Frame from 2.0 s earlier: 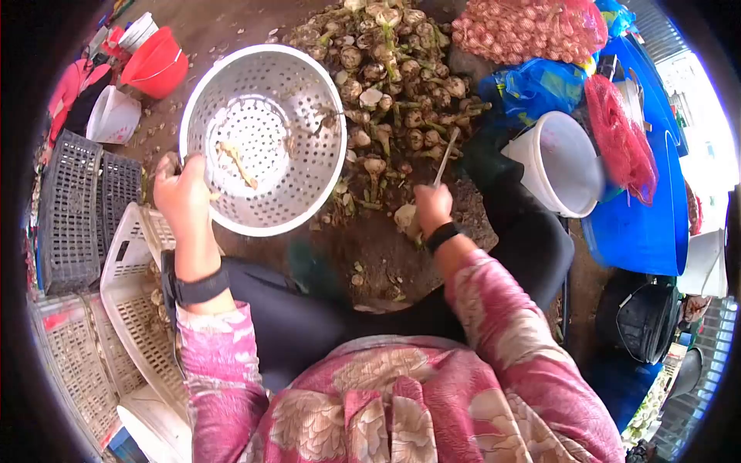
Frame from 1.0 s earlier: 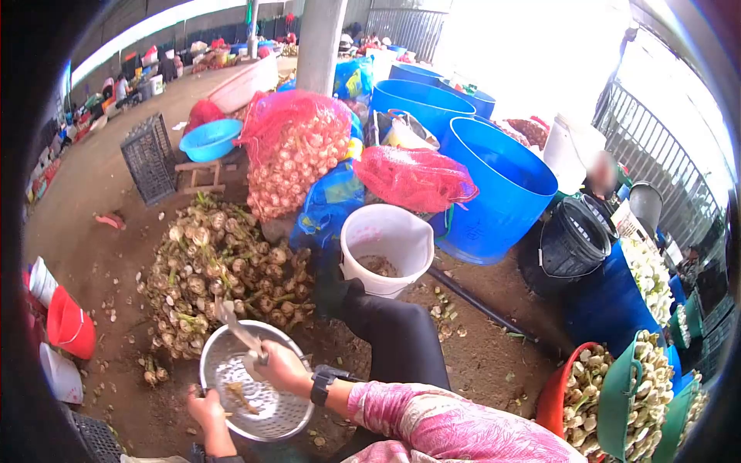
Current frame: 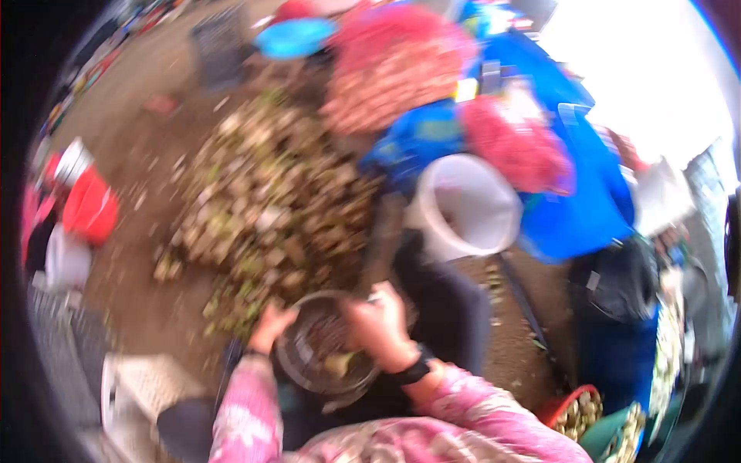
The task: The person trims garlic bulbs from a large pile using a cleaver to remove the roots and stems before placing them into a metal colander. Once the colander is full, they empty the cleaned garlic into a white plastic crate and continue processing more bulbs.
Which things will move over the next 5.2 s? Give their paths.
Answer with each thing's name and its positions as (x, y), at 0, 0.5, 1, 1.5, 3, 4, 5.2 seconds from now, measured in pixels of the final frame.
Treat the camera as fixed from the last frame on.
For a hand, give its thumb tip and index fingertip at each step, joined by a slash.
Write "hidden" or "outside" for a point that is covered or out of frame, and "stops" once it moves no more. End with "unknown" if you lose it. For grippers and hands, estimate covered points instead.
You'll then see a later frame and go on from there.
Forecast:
steel cleaver: (384, 245) (360, 254) (334, 274) (256, 372) (337, 238) (332, 267) (278, 300)
garlic bulb: hidden hidden (229, 262) (225, 355) (266, 318) hidden hidden
garlic bulb: hidden hidden hidden hidden hidden (228, 248) (236, 339)
left hand: (296, 312)/(278, 298) (303, 275)/(290, 281) (217, 261)/(228, 250) (220, 368)/(221, 343) (284, 324)/(272, 312) (230, 257)/(233, 256) (255, 356)/(236, 320)
right hand: (358, 289)/(358, 308) (337, 286)/(334, 289) (323, 307)/(326, 306) (289, 378)/(295, 362) (321, 294)/(324, 290) (316, 294)/(316, 299) (298, 330)/(313, 321)

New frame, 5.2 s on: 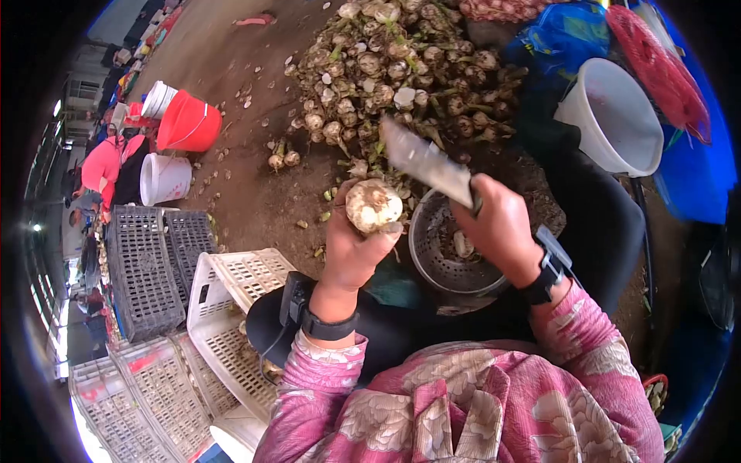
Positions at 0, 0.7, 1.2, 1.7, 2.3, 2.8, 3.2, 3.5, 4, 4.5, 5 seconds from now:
steel cleaver: (431, 166) (467, 155) (361, 278) (434, 142) (464, 98) (491, 128) (476, 133) (531, 101) (520, 133) (357, 269) (454, 140)
garlic bulb: (373, 206) (381, 237) (364, 233) (326, 210) (415, 206) hidden hidden hidden hidden hidden hidden
garlic bulb: hidden hidden hidden hidden hidden hidden (369, 161) (415, 146) (393, 239) (358, 223) (322, 218)
left hand: (397, 228)/(376, 183) (407, 262)/(379, 213) (395, 266)/(366, 226) (348, 222)/(308, 181) (437, 219)/(420, 197) (378, 183)/(361, 179) (378, 164)/(365, 161) (420, 163)/(404, 127) (418, 273)/(398, 208) (362, 234)/(344, 200) (361, 237)/(303, 192)
right hand: (452, 204)/(470, 196) (483, 194)/(491, 191) (411, 258)/(425, 241) (434, 185)/(444, 184) (457, 162)/(464, 162) (471, 165)/(472, 175) (456, 166)/(458, 173) (470, 146)/(474, 141) (462, 209)/(466, 198) (404, 251)/(411, 233) (449, 196)/(457, 193)

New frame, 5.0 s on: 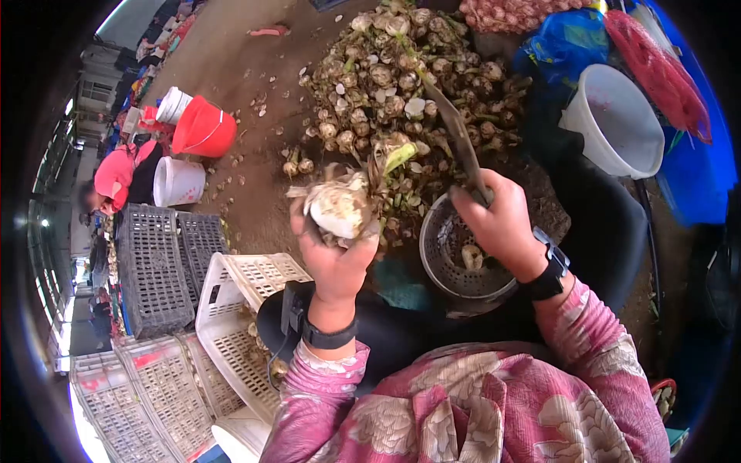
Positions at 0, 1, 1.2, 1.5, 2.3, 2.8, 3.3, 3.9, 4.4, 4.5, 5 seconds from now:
steel cleaver: (460, 141) (522, 123) (503, 128) (498, 132) (498, 186) (475, 164) (394, 267) (409, 177) (542, 127) (523, 129) (486, 145)
garlic bulb: hidden (372, 173) (371, 171) (372, 144) (430, 221) (418, 224) (404, 220) (395, 222) hidden hidden hidden
garlic bulb: (399, 141) (399, 141) (399, 141) (399, 141) (399, 141) (399, 141) (399, 141) (399, 141) (399, 141) (399, 141) (406, 119)
left hand: (374, 227)/(322, 186) (374, 179)/(363, 166) (373, 182)/(365, 164) (377, 153)/(370, 144) (433, 233)/(432, 201) (438, 251)/(427, 205) (375, 219)/(402, 198) (424, 251)/(416, 227) (388, 159)/(384, 162) (398, 146)/(379, 147) (415, 126)/(413, 117)
right hand: (456, 193)/(464, 191) (496, 157)/(495, 165) (482, 156)/(477, 161) (476, 164)/(473, 170) (441, 243)/(443, 218) (421, 235)/(424, 214) (441, 268)/(453, 245) (445, 209)/(459, 201) (511, 172)/(514, 179) (496, 170)/(496, 171) (478, 177)/(480, 182)

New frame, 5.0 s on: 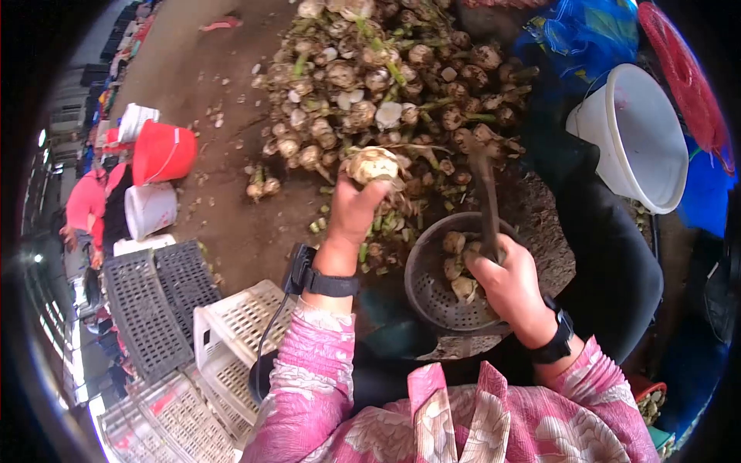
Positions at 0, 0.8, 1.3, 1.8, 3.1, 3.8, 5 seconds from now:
steel cleaver: (486, 203) (374, 328) (453, 267) (569, 215) (493, 305) (355, 378) (586, 211)
garlic bulb: (373, 167) (329, 428) outside hidden hidden hidden hidden
garlic bulb: hidden hidden hidden hidden (422, 331) (357, 326) (461, 358)
left hand: (387, 179)/(383, 158) (370, 453)/(316, 392) outside/(284, 454) (332, 177)/(324, 179) (436, 397)/(414, 334) (382, 357)/(350, 308) (382, 233)/(350, 214)
right hand: (472, 256)/(475, 254) (418, 366)/(434, 350) (458, 319)/(467, 311) (516, 283)/(518, 292) (426, 356)/(429, 341) (406, 366)/(421, 359) (529, 295)/(531, 288)

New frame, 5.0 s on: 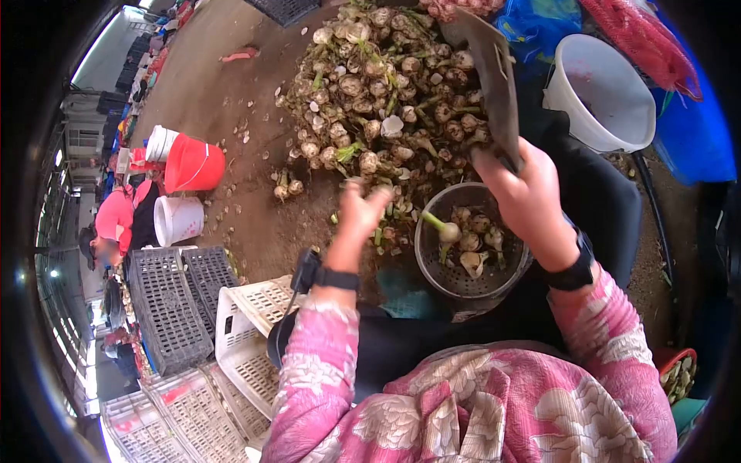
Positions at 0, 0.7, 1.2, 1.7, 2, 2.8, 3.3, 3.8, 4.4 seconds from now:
steel cleaver: (496, 93) (488, 122) (412, 201) (393, 269) (394, 266) (329, 217) (499, 89) (477, 136) (395, 201)
garlic bulb: (369, 162) (362, 155) (362, 201) (368, 267) (362, 262) (265, 309) (421, 237) hidden hidden
left hand: (388, 191)/(362, 182) (375, 154)/(359, 160) (401, 221)/(377, 176) (407, 288)/(376, 258) (396, 280)/(366, 244) (297, 303)/(260, 252) (389, 202)/(367, 189) (359, 159)/(351, 157) (387, 249)/(384, 210)
right hand: (481, 158)/(487, 163) (462, 165)/(466, 167) (456, 222)/(469, 208) (424, 264)/(434, 246) (423, 257)/(432, 240) (372, 261)/(380, 243) (474, 165)/(479, 171) (458, 177)/(453, 176) (437, 235)/(453, 230)

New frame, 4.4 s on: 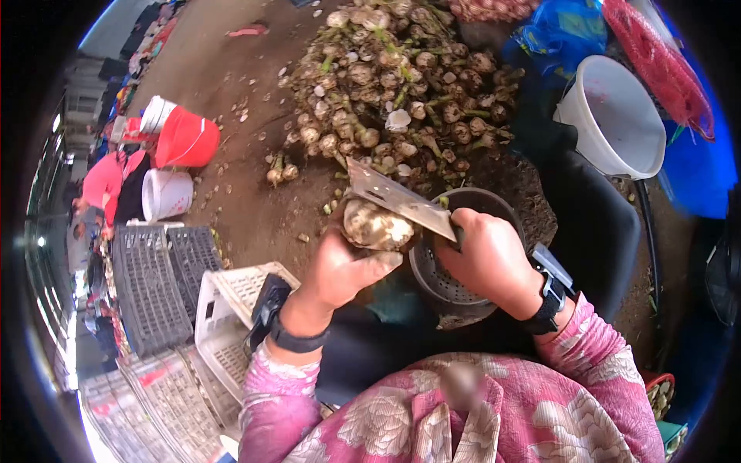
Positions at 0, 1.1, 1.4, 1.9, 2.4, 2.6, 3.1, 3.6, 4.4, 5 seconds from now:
steel cleaver: (403, 203) (438, 166) (418, 243) (548, 94) (504, 131) (493, 128) (421, 163) (397, 238) (428, 177) (512, 121)
garlic bulb: (377, 225) (308, 273) (277, 307) (457, 267) hidden hidden hidden hidden hidden hidden
garlic bulb: hidden hidden hidden hidden hidden (365, 166) (388, 171) (330, 274) (302, 253) (416, 242)
left hand: (396, 258)/(394, 212) (356, 297)/(298, 213) (312, 298)/(278, 234) (377, 189)/(358, 180) (369, 166)/(355, 177) (381, 164)/(376, 180) (382, 204)/(383, 182) (370, 304)/(345, 238) (326, 266)/(283, 220) (431, 261)/(420, 228)
right hand: (444, 244)/(460, 239) (438, 207)/(449, 205) (401, 267)/(412, 252) (505, 171)/(505, 177) (479, 178)/(478, 183) (471, 168)/(469, 177) (449, 217)/(464, 213) (444, 266)/(460, 256) (434, 222)/(446, 220) (488, 190)/(490, 194)

